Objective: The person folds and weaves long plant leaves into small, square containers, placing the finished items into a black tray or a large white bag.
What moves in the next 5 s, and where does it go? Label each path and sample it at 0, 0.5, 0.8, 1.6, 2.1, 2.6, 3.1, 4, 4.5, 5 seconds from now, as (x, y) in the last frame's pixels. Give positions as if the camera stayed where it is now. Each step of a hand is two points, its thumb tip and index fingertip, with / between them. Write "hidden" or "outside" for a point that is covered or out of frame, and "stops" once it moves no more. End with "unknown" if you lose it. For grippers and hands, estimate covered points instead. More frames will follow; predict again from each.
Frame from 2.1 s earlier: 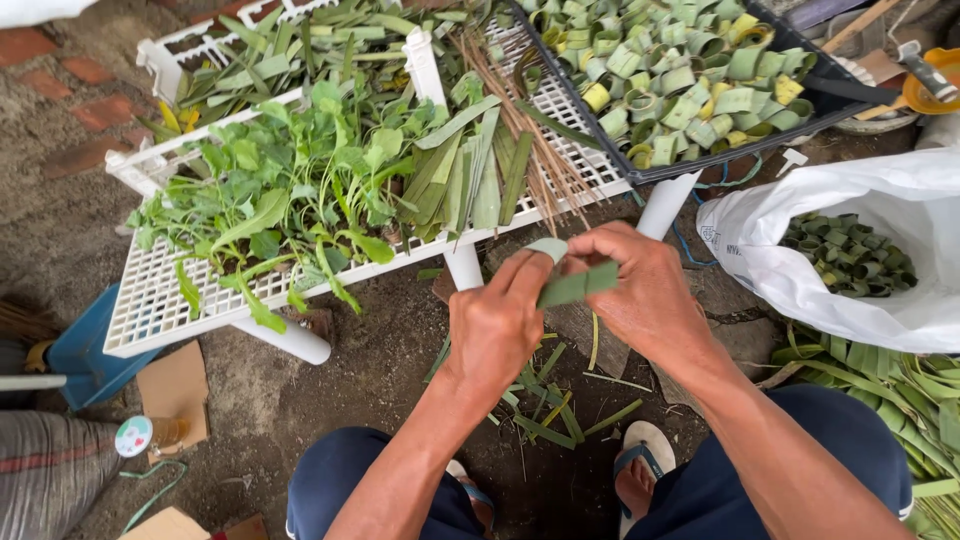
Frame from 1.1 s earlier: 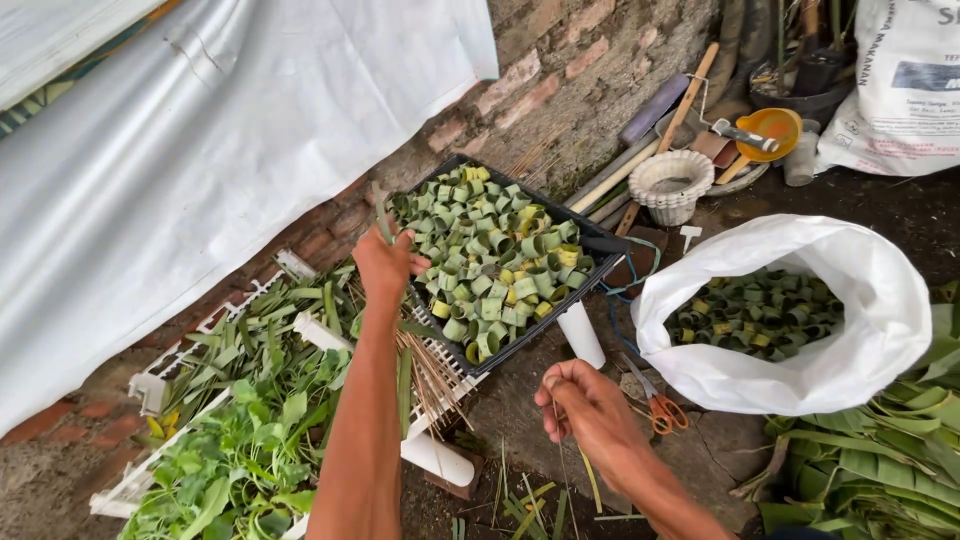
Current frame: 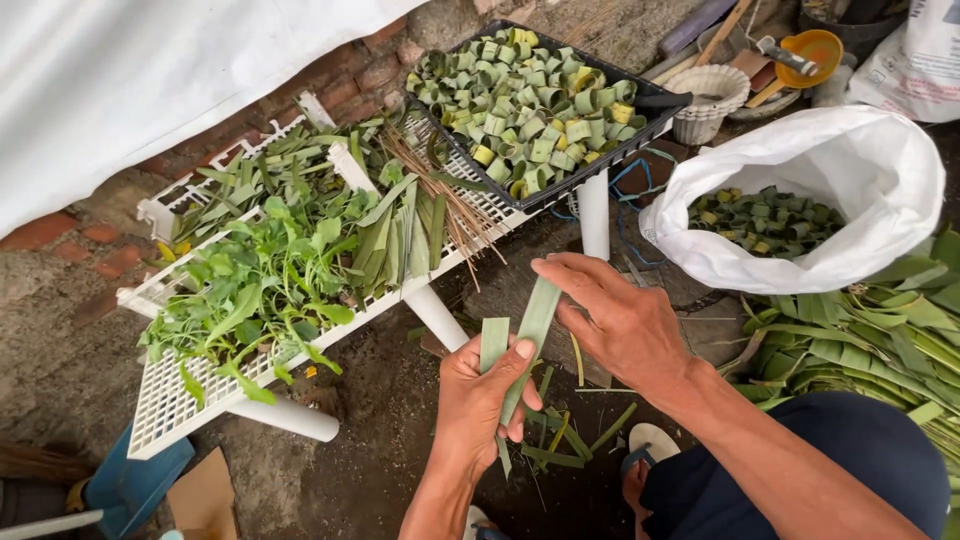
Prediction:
green leaf strip: (533, 333) (501, 342) (498, 329) (489, 313) (540, 293) (566, 345) (527, 323) (529, 325) (517, 320) (507, 313)
green leaf strip: (495, 360) (466, 364) (457, 347) (489, 389) (467, 332) (520, 360) (461, 332) stops
left hand: (531, 341)/(534, 352) (498, 335)/(506, 346) (501, 338)/(496, 348) (461, 306)/(488, 300) (504, 316)/(515, 325) (563, 358)/(569, 369) (497, 323)/(495, 302) (527, 330)/(515, 316) (515, 329)/(515, 329) (504, 323)/(503, 312)
right hand: (563, 312)/(546, 270) (529, 297)/(507, 272) (505, 282)/(479, 262) (553, 324)/(533, 317) (566, 282)/(555, 245) (566, 286)/(550, 267) (537, 315)/(512, 306) (539, 314)/(533, 307) (541, 315)/(520, 289) (532, 324)/(516, 311)

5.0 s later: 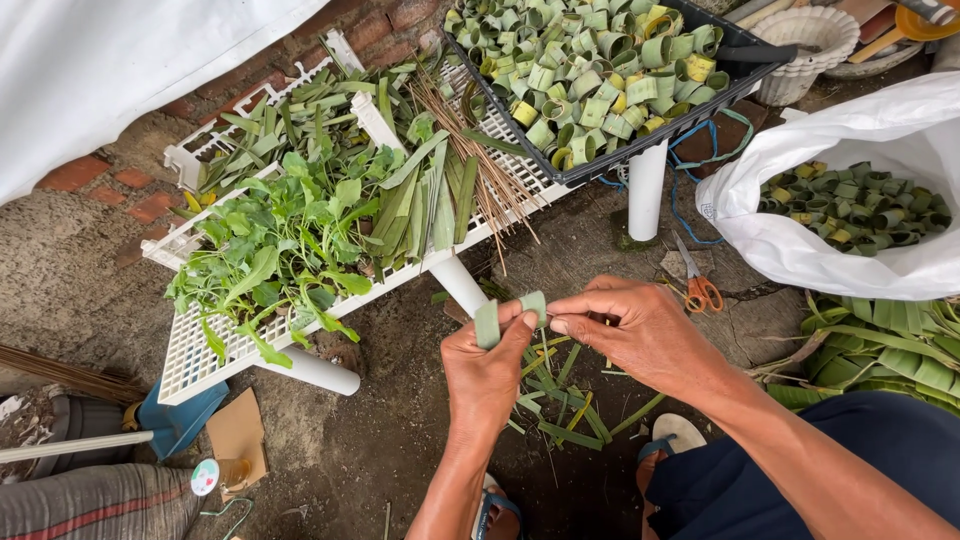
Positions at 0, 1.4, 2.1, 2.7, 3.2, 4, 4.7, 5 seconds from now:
green leaf strip: (534, 307) (535, 322) (541, 314) (551, 285) (525, 206) hidden hidden hidden
green leaf strip: (487, 327) (482, 329) (492, 327) (561, 337) (498, 243) (513, 169) (578, 288) (568, 263)
left hand: (530, 317)/(530, 304) (531, 334)/(543, 321) (539, 328)/(548, 314) (540, 316)/(557, 307) (517, 232)/(518, 220) (488, 89)/(549, 129) (566, 296)/(575, 291) (534, 276)/(554, 280)
right hand: (561, 324)/(545, 308) (563, 321)/(542, 319) (565, 318)/(552, 323) (576, 306)/(562, 301) (621, 270)/(610, 266) (666, 231)/(652, 202) (608, 238)/(598, 226) (570, 257)/(568, 238)

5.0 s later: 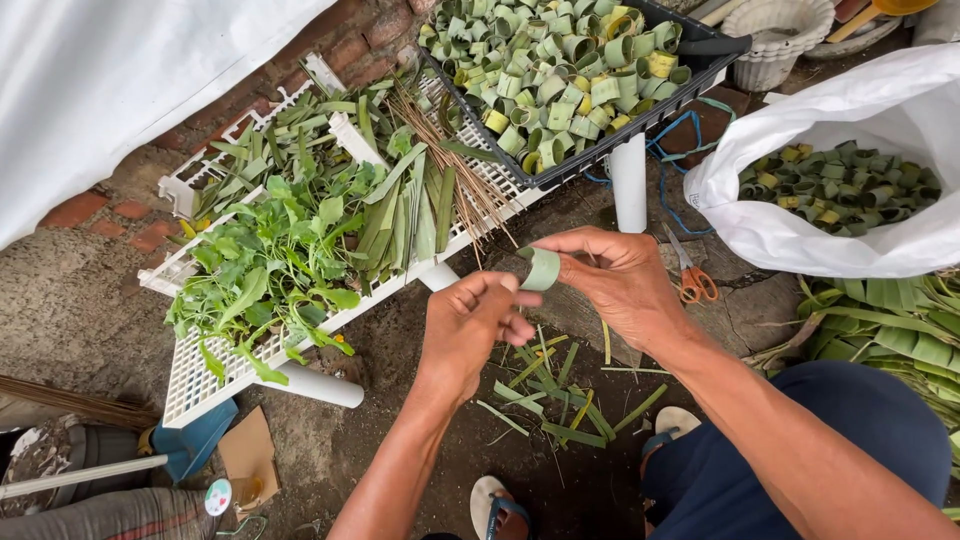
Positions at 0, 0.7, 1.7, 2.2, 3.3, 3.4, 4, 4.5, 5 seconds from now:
green leaf strip: (540, 268) (533, 286) (498, 276) (504, 272) (513, 299) (514, 305) (510, 304) (522, 262) (490, 164)
left hand: (509, 283)/(530, 285) (502, 293)/(524, 270) (494, 279)/(500, 271) (495, 282)/(501, 269) (516, 308)/(516, 299) (516, 316)/(516, 307) (511, 315)/(514, 309) (516, 286)/(526, 277) (486, 179)/(486, 181)
right hand: (542, 263)/(539, 244) (543, 284)/(539, 271) (539, 284)/(518, 262) (539, 293)/(520, 272) (539, 296)/(519, 302) (540, 301)/(522, 311) (534, 310)/(525, 316) (538, 273)/(530, 269) (620, 241)/(608, 235)

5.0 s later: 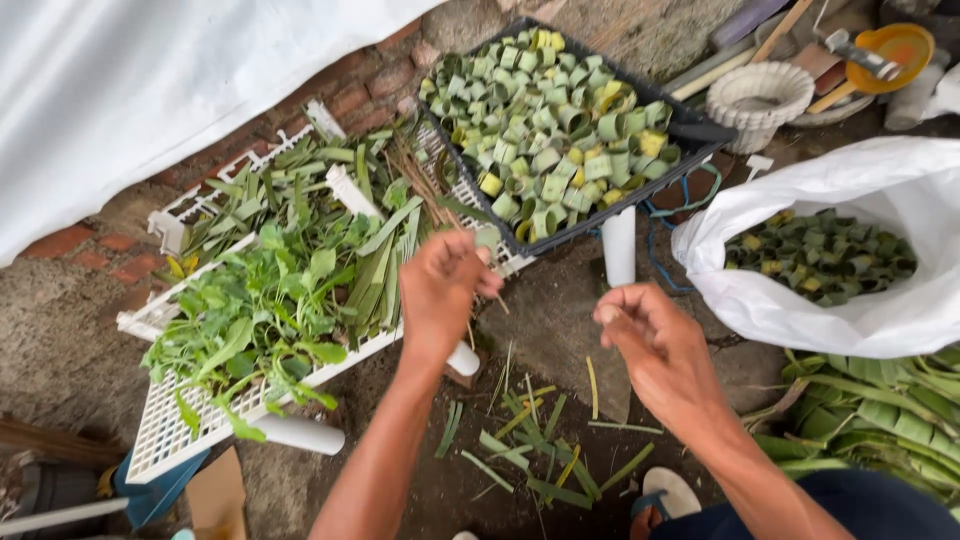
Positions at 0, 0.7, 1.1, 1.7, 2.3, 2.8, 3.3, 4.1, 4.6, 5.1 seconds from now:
bunch of leaf strips: hidden hidden (402, 259) (391, 235) (320, 239) (423, 305) (424, 278) (330, 278) (421, 314) (394, 309)
left hand: (481, 252)/(481, 253) (368, 219)/(362, 229) (394, 293)/(396, 295) (378, 278)/(371, 282) (365, 274)/(347, 274) (437, 350)/(449, 325) (439, 337)/(425, 309) (353, 284)/(361, 288) (420, 324)/(448, 311) (430, 333)/(429, 335)
right hand: (612, 320)/(600, 312) (614, 325)/(602, 311) (604, 340)/(596, 329) (603, 340)/(592, 330) (542, 325)/(533, 314) (442, 305)/(464, 284) (411, 305)/(414, 295) (383, 388)/(380, 369) (433, 308)/(446, 284) (453, 295)/(436, 255)

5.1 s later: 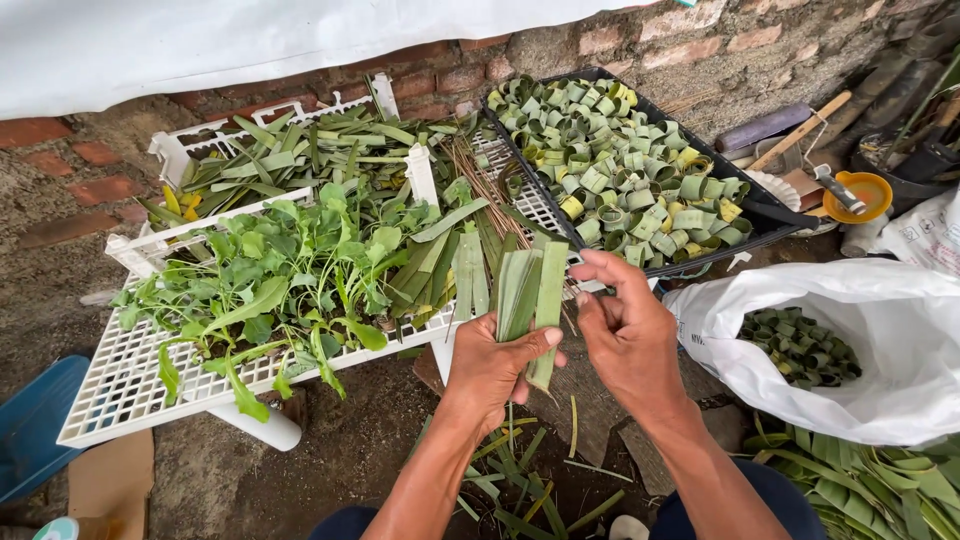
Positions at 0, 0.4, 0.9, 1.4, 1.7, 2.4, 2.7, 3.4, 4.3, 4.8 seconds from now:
bunch of leaf strips: (518, 300) (534, 308) (488, 286) (507, 285) (508, 281) (515, 308) (504, 312) (487, 302) (502, 315) (494, 306)
light green leaf strip: (547, 312) (577, 336) (548, 330) (558, 327) (591, 322) (578, 320) (557, 336) (543, 327) (570, 338) (540, 307)
left hand: (562, 332)/(546, 335) (572, 352)/(568, 342) (526, 315)/(523, 290) (536, 326)/(546, 304) (525, 310)/(538, 329) (547, 329)/(562, 342) (534, 311)/(547, 344) (539, 324)/(539, 322) (567, 349)/(567, 330) (540, 317)/(534, 304)
right hand: (588, 300)/(588, 255) (609, 291)/(593, 266) (563, 337)/(559, 316) (564, 329)/(562, 313) (585, 326)/(589, 319) (582, 325)/(580, 309) (567, 330)/(559, 321) (567, 328)/(556, 304) (596, 326)/(569, 318) (576, 322)/(570, 291)

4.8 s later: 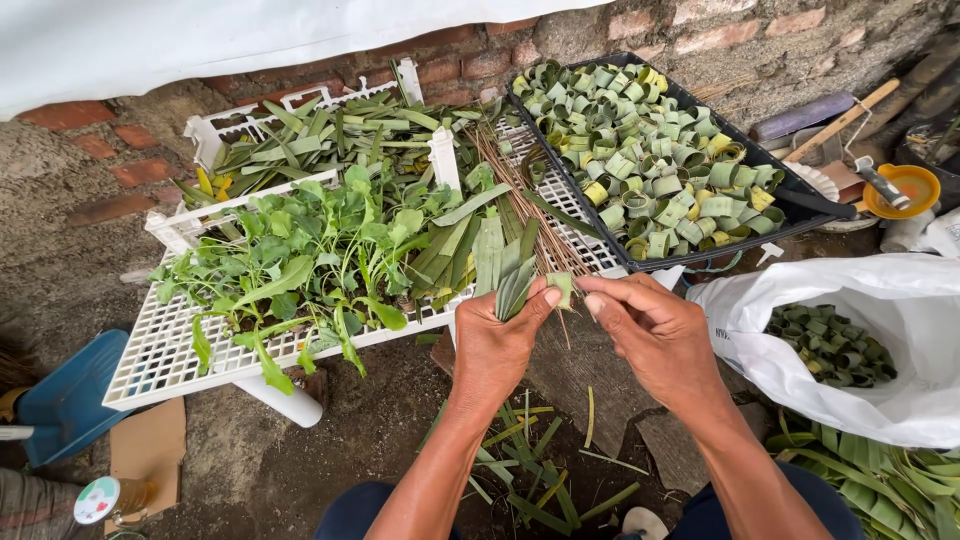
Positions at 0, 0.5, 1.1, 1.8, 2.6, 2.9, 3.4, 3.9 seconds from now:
bunch of leaf strips: (513, 288) (529, 297) (564, 312) (485, 285) (489, 279) (494, 283) (488, 286) (492, 293)
light green leaf strip: (559, 289) (557, 285) (567, 288) (537, 299) (539, 302) (540, 303) (539, 303) (541, 315)
left hand: (559, 301)/(553, 288) (557, 293)/(563, 298) (552, 312)/(566, 305) (535, 310)/(542, 297) (529, 317)/(538, 306) (530, 320)/(539, 307) (527, 317)/(536, 300) (528, 329)/(542, 313)
right hand: (596, 305)/(591, 274) (576, 313)/(577, 288) (577, 314)/(572, 304) (566, 317)/(550, 302) (559, 306)/(549, 303) (560, 305)/(551, 305) (556, 303)/(547, 301) (561, 310)/(548, 304)

